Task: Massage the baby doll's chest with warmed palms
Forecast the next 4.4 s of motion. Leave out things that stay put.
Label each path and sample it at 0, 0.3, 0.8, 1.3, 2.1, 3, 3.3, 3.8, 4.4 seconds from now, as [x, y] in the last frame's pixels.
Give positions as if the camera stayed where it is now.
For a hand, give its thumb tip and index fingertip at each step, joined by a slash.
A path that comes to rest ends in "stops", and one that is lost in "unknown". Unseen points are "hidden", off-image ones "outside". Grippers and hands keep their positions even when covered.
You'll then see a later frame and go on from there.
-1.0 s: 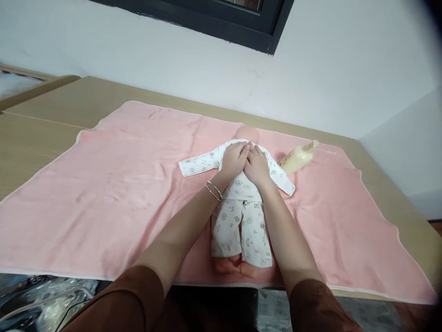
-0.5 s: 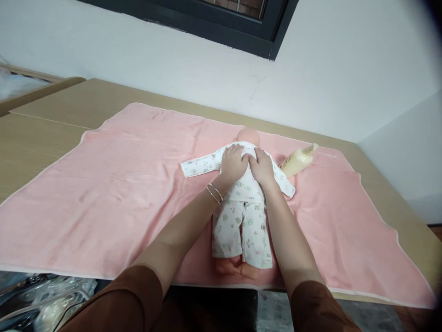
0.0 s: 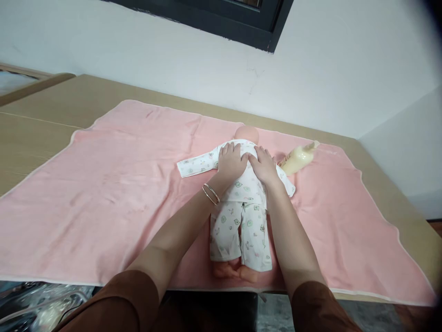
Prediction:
left hand: [244, 153]/[239, 146] [244, 158]/[243, 156] [244, 158]/[244, 153] [246, 155]/[243, 150] [244, 151]/[238, 151] [244, 153]/[241, 152] [243, 159]/[239, 163] [243, 160]/[240, 161] [245, 153]/[242, 146]
right hand: [249, 154]/[253, 147] [249, 157]/[248, 151] [249, 157]/[249, 151] [252, 154]/[252, 149] [250, 153]/[250, 148] [251, 154]/[249, 152] [251, 158]/[246, 162] [249, 157]/[247, 156] [250, 154]/[250, 146]

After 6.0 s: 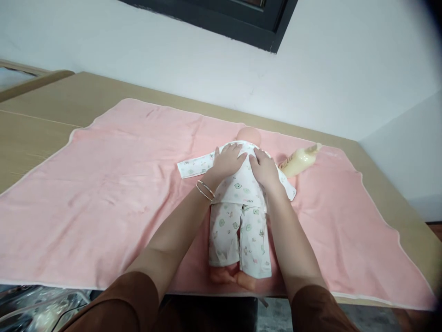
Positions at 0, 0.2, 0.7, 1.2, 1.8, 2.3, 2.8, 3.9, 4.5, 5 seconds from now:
left hand: [245, 152]/[245, 146] [245, 154]/[244, 149] [247, 156]/[247, 154] [245, 152]/[244, 146] [241, 142]/[247, 151] [242, 143]/[247, 151] [261, 140]/[266, 151] [285, 149]/[303, 158] [267, 134]/[282, 141] [283, 145]/[305, 132]
right hand: [252, 155]/[252, 149] [252, 155]/[252, 149] [252, 157]/[251, 150] [251, 156]/[251, 149] [246, 158]/[246, 143] [246, 158]/[247, 145] [266, 146]/[267, 129] [299, 148]/[299, 138] [266, 142]/[268, 122] [310, 139]/[294, 115]

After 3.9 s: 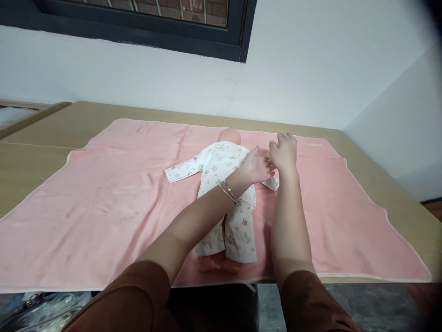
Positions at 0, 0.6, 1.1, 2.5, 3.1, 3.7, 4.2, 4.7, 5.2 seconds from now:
left hand: [259, 144]/[275, 150] [232, 132]/[250, 137] [244, 139]/[263, 126] [207, 128]/[217, 118] [225, 152]/[219, 152] [228, 154]/[222, 150] [225, 155]/[224, 155] [227, 155]/[223, 154] [225, 152]/[222, 151]
right hand: [273, 142]/[274, 133] [233, 139]/[236, 122] [268, 131]/[253, 113] [211, 149]/[206, 129] [231, 153]/[232, 152] [232, 154]/[234, 149] [231, 156]/[230, 155] [233, 155]/[233, 151] [235, 153]/[236, 151]

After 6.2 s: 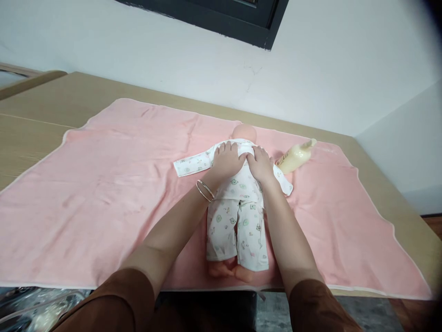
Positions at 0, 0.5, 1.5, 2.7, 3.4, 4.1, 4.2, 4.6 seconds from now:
right hand: [249, 153]/[250, 147] [249, 153]/[251, 146] [249, 153]/[250, 147] [249, 154]/[247, 159] [248, 154]/[246, 155] [248, 153]/[249, 146] stops

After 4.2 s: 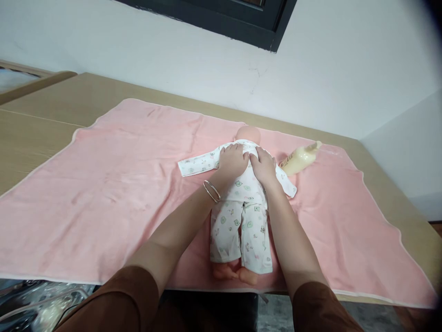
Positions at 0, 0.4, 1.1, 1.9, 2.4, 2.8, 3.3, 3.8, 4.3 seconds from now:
left hand: [245, 152]/[243, 149] [245, 153]/[243, 148] [245, 156]/[240, 150] [246, 157]/[242, 154] [245, 155]/[242, 156] [245, 152]/[243, 144] [245, 146]/[244, 139] [246, 142]/[250, 142] [244, 145]/[250, 150]

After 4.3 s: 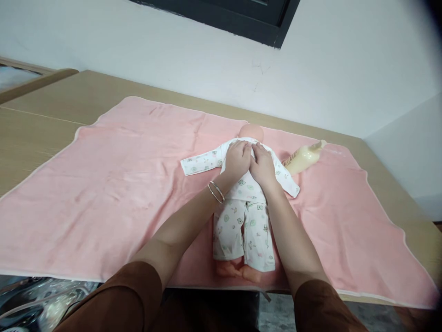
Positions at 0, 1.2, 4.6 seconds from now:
left hand: [248, 143]/[253, 149] [293, 155]/[292, 159] [266, 125]/[273, 103]
right hand: [249, 155]/[249, 145] [312, 138]/[324, 117] unknown

